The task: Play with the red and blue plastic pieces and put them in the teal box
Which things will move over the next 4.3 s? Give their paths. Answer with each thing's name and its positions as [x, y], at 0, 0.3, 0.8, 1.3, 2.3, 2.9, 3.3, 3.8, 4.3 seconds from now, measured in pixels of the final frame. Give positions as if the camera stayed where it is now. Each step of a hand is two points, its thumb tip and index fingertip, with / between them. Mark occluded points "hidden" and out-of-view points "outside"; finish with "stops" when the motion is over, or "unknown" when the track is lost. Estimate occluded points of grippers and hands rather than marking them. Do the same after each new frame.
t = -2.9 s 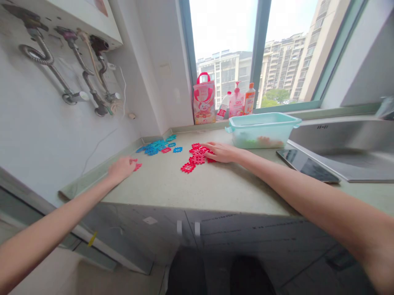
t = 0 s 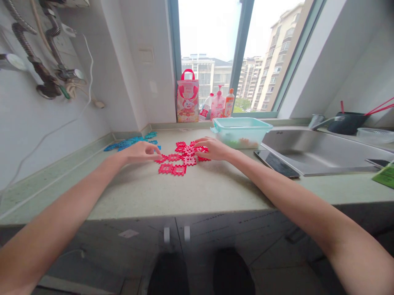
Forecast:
small stack of red plastic pieces: [161, 159] [159, 157] [159, 158] [167, 152] [172, 157] [163, 165] [169, 160] [179, 170] [181, 175]
large bunch of red plastic pieces: [202, 152] [204, 152] [205, 153] [203, 153] [203, 155] [203, 149] [200, 147] [200, 149] [183, 165]
left hand: [161, 157]/[158, 158] [161, 164]/[160, 159] [156, 162]/[161, 156] [169, 158]/[164, 152] [175, 162]/[170, 157] [159, 171]/[163, 165] [166, 169]/[167, 162] [175, 178]/[177, 169] [157, 154]/[156, 157]
right hand: [196, 154]/[192, 150] [204, 157]/[200, 148] [205, 161]/[201, 155] [205, 156]/[200, 154] [207, 161]/[204, 156] [202, 154]/[203, 149] [196, 153]/[198, 147] [195, 155]/[196, 149] [183, 171]/[184, 166]

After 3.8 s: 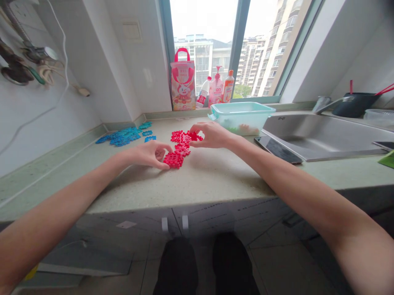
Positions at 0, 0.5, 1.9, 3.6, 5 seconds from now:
large bunch of red plastic pieces: [195, 137] [180, 153] [185, 137] [239, 108] [236, 111]
left hand: [169, 169]/[173, 160] [150, 144]/[150, 148] [152, 149]/[149, 150] stops
right hand: [190, 144]/[191, 138] [178, 161]/[179, 156] [185, 143]/[176, 129] [232, 112]/[240, 112] [186, 151]/[182, 142]

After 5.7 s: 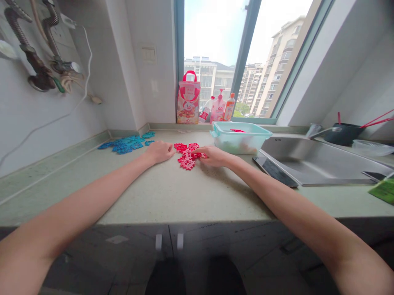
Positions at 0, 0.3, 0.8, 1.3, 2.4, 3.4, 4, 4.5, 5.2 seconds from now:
bunch of red plastic pieces: [200, 154] [203, 154] [201, 146] [200, 155] [197, 147] [197, 148] [197, 150] [188, 156] [185, 154]
stack of red plastic pieces: hidden hidden hidden [179, 153] [177, 153] [192, 165] [207, 180] stops
left hand: [173, 151]/[171, 153] [175, 154]/[183, 148] [179, 157]/[180, 150] [183, 158]/[183, 154] [178, 157]/[173, 153] [188, 169]/[193, 161] [189, 169]/[191, 159] [171, 143]/[173, 146] [176, 149]/[174, 151]
right hand: [202, 159]/[191, 156] [204, 158]/[199, 155] [199, 150]/[198, 142] [198, 160]/[195, 155] [200, 154]/[201, 148] [197, 154]/[198, 149] [198, 156]/[201, 151] [190, 160]/[192, 154] [184, 159]/[187, 151]

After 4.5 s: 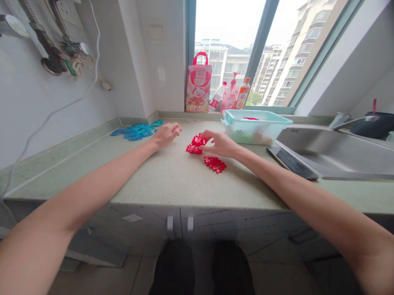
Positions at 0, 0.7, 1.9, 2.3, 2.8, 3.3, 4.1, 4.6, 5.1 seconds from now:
bunch of red plastic pieces: [199, 142] [196, 140] [196, 150] [210, 130] [252, 107] [251, 117] stops
left hand: [180, 130]/[181, 133] [185, 136]/[183, 139] [184, 137]/[182, 139] [184, 136]/[182, 139] [184, 138]/[182, 140] [183, 140]/[182, 140] [188, 142]/[187, 141] [192, 144]/[191, 141] [191, 144]/[192, 140]
right hand: [200, 148]/[201, 142] [194, 146]/[196, 138] [198, 158]/[196, 146] [212, 136]/[209, 127] [245, 111]/[253, 106] [220, 124]/[217, 106] [202, 139]/[202, 135] [203, 139]/[204, 134] [208, 140]/[206, 136]

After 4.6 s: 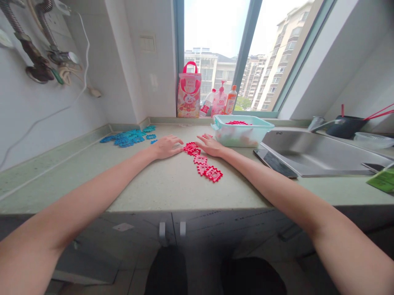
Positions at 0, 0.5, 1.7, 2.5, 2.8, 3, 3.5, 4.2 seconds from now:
bunch of red plastic pieces: [192, 148] [192, 148] [192, 148] [189, 149] [185, 143] [182, 145] [184, 141] [190, 141]
right hand: [195, 145]/[196, 139] [199, 145]/[197, 142] [197, 147]/[197, 145] [190, 152]/[191, 150] [190, 148]/[189, 143] [192, 149]/[188, 145] [191, 149]/[189, 145] [195, 144]/[194, 141]

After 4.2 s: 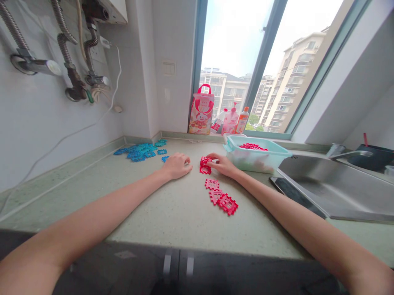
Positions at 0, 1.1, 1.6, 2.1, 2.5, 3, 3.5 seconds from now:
bunch of red plastic pieces: [206, 164] [208, 163] [217, 147] [248, 148] stops
red plastic piece: [212, 184] [212, 184] [212, 184] [212, 184] [212, 184] [225, 185] hidden
right hand: [207, 164]/[205, 160] [207, 170]/[207, 163] [217, 155]/[217, 148] [253, 131]/[252, 132] [215, 176]/[213, 172] [227, 192]/[215, 180] [238, 211]/[224, 203]

